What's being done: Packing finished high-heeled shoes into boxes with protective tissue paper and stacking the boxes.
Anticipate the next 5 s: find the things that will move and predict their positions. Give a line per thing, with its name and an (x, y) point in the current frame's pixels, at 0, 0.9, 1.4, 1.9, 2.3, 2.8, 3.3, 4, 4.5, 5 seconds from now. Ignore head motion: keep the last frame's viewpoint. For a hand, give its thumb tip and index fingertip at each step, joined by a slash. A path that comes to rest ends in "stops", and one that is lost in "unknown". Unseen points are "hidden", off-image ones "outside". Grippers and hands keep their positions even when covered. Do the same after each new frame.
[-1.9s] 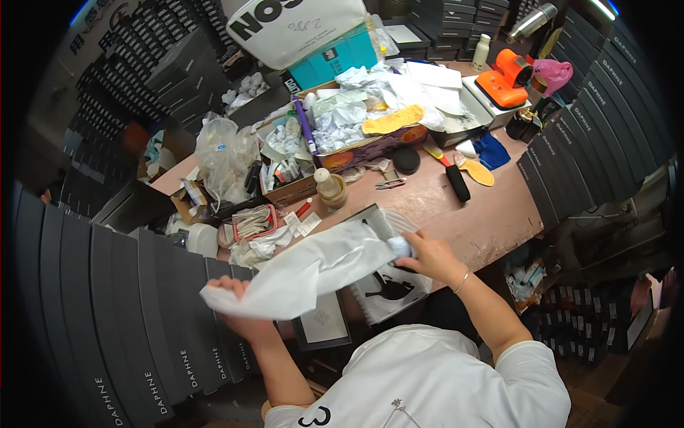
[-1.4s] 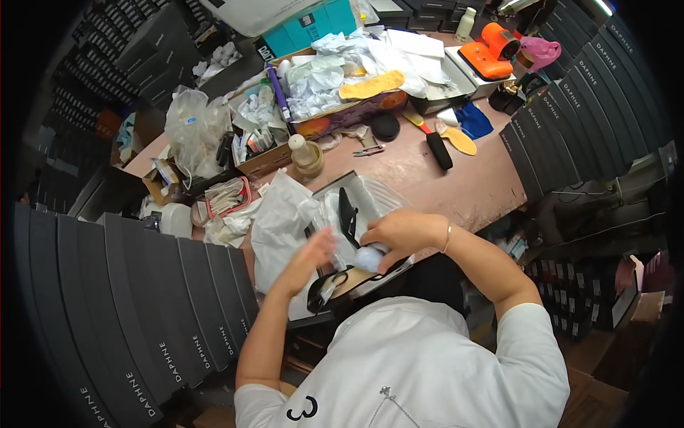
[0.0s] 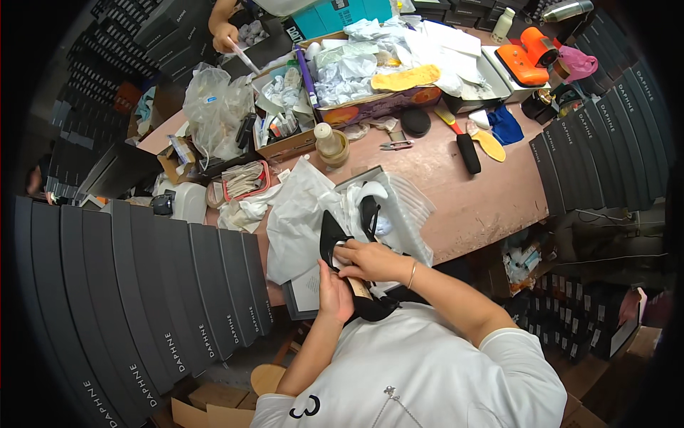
black high-heeled shoe: (348, 270) (343, 269) (355, 283) (353, 286) (360, 276) (352, 275) (353, 272) (371, 271) (360, 271) (375, 292)
white foam toe insert: hidden (373, 208) (373, 208) (373, 208) (369, 209) (352, 270) (349, 267) (361, 259) (351, 260) hidden
white foam toe insert: hidden hidden hidden hidden hidden hidden hidden hidden (387, 258) (351, 267)
left hand: (318, 258)/(355, 252) (323, 267)/(350, 255) (317, 239)/(332, 245) (323, 240)/(334, 230) (325, 267)/(357, 254) (354, 271)/(359, 266) (343, 260)/(362, 266) (364, 269)/(363, 257) (350, 263)/(370, 268) (349, 274)/(375, 267)
right hand: (346, 274)/(341, 251) (313, 272)/(333, 261) (318, 282)/(331, 262) (342, 295)/(342, 282) (387, 222)/(379, 205) (372, 231)/(373, 218) (385, 266)/(361, 258) (375, 270)/(376, 266) (396, 262)/(396, 250) (355, 260)/(343, 236)

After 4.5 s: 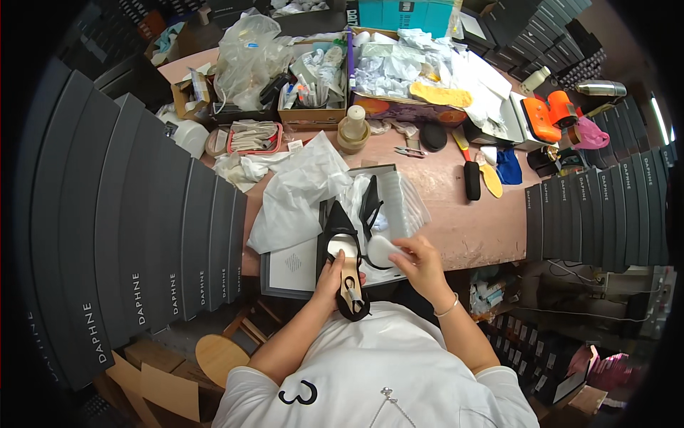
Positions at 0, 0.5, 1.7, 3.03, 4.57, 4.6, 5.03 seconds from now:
black high-heeled shoe: (345, 260) (360, 284) (363, 264) (393, 211) (399, 220) (401, 220) (371, 245)
black high-heeled shoe: (371, 217) (371, 217) (371, 217) (456, 224) hidden hidden (373, 208)
black polishing sponge: (471, 181) (471, 181) (471, 181) (471, 181) (428, 211) (418, 230) (423, 197)
crumpled tissue wad: (379, 223) (379, 223) (360, 240) hidden hidden hidden hidden
white foam toe insert: (342, 246) hidden (359, 232) hidden hidden hidden hidden
white foam toe insert: (383, 251) (344, 252) (362, 234) hidden hidden hidden hidden
left hand: (340, 249)/(357, 260) (340, 258)/(365, 259) (348, 247)/(374, 261) (394, 223)/(396, 216) (406, 234)/(402, 230) (406, 236)/(402, 232) (371, 216)/(379, 221)
right hand: (391, 258)/(393, 246) (348, 247)/(345, 219) (354, 244)/(372, 212) (455, 233)/(448, 228) (456, 203)/(461, 181) (453, 209)/(455, 188) (437, 208)/(434, 186)

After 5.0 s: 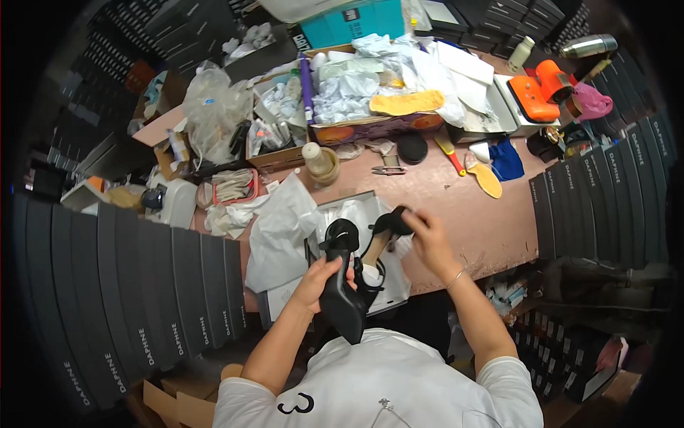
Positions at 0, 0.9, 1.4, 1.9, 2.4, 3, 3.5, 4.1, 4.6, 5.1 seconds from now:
black high-heeled shoe: (342, 284) (365, 327) (353, 284) (344, 309) (348, 331) (338, 314) (300, 277) (267, 284) (290, 288) (279, 283)
black high-heeled shoe: (376, 255) (376, 255) (376, 255) (376, 255) (376, 255) (376, 255) (376, 255) (376, 255) (347, 247) (352, 283)
translucent white shoe bag: (280, 233) (280, 233) (271, 229) (267, 264) (285, 233) (271, 265) (285, 278) (271, 295) (299, 290) (285, 286)
black polishing sponge: (402, 220) (433, 209) stops
left hand: (337, 257)/(350, 257) (346, 314)/(348, 298) (268, 247)/(262, 244) (233, 271)/(238, 263) (276, 290)/(277, 275) (275, 303)/(286, 290) (327, 358)/(341, 355) (350, 381)/(360, 377) (278, 319)/(267, 308) (349, 275)/(357, 261)
right hand: (417, 231)/(407, 210) (375, 344)/(353, 326) (396, 338)/(362, 311) (357, 322)/(339, 295) (392, 373)/(350, 332) (376, 313)/(339, 326) (294, 308)/(289, 275) (271, 305)/(252, 284) (343, 295)/(343, 284) (359, 289)/(356, 274)

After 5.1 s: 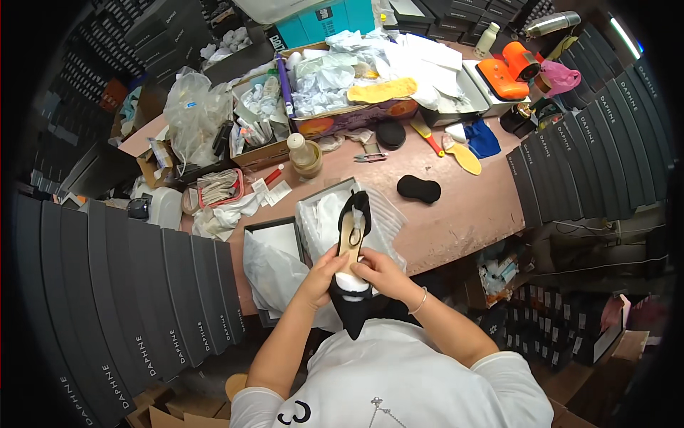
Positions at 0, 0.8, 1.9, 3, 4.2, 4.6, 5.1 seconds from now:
black high-heeled shoe: (352, 263) (448, 208) (388, 336) (381, 309) (427, 302) (433, 259) (432, 280)
translucent white shoe bag: (326, 219) (353, 203) (345, 231) (364, 248) (419, 254) (441, 216) (430, 253)
left hand: (347, 257)/(353, 244) (351, 215)/(342, 204) (334, 262)/(322, 228) (340, 231)/(339, 226) (393, 279)/(407, 265) (384, 250)/(402, 234) (402, 294)/(420, 284)
right hand: (359, 270)/(354, 256) (461, 260)/(445, 212) (436, 372)/(392, 335) (388, 346)/(379, 301) (438, 314)/(411, 280) (421, 294)/(430, 258) (433, 280)/(414, 267)

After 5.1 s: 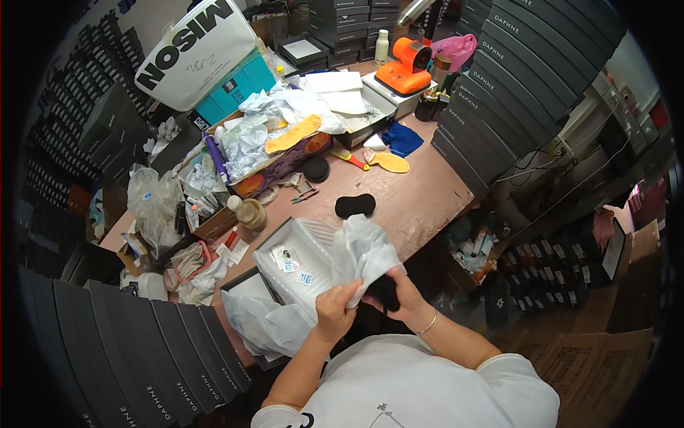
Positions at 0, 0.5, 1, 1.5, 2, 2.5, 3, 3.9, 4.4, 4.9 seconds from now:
black high-heeled shoe: (263, 323) (263, 323) (263, 323) (251, 345) (320, 266) (307, 279) hidden hidden hidden hidden
black high-heeled shoe: (374, 274) (393, 250) (403, 204) (403, 204) (403, 204) (403, 204) (403, 204) (344, 251) (305, 267) (308, 272)
translucent white shoe bag: (267, 324) (267, 324) (267, 324) (244, 337) (321, 258) (306, 279) hidden hidden hidden hidden
translucent white shoe bag: (363, 253) (391, 255) (402, 200) (402, 200) (402, 200) (402, 200) (402, 200) (347, 263) (304, 265) (307, 271)
white foam liner sheet: (312, 259) (312, 259) (312, 259) (312, 259) (312, 259) (294, 271) (310, 255) (297, 238) stops
left hand: (354, 295)/(362, 280) (394, 330)/(405, 314) (382, 332)/(384, 323) (262, 355)/(275, 343) (345, 313)/(309, 304) (326, 319)/(322, 315) (320, 299)/(305, 285) (354, 280)/(352, 263) (306, 268)/(294, 268) (329, 266)/(304, 271)
right hand: (377, 274)/(361, 271) (375, 266)/(373, 253) (371, 267)/(357, 244) (272, 376)/(258, 377) (312, 275)/(310, 265) (334, 307)/(329, 293) (278, 247)/(277, 243) (395, 324)/(373, 318) (315, 283)/(305, 267) (342, 246)/(339, 228)

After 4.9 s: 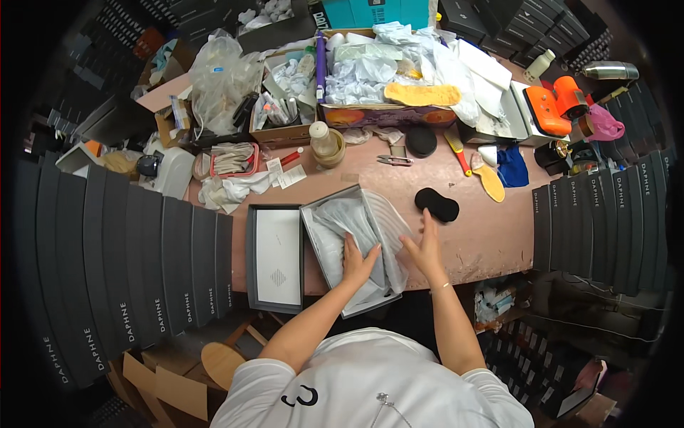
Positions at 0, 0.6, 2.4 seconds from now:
white foam liner sheet: (385, 238) (337, 271) hidden
left hand: (375, 246)/(347, 231) (333, 256)/(324, 240) unknown

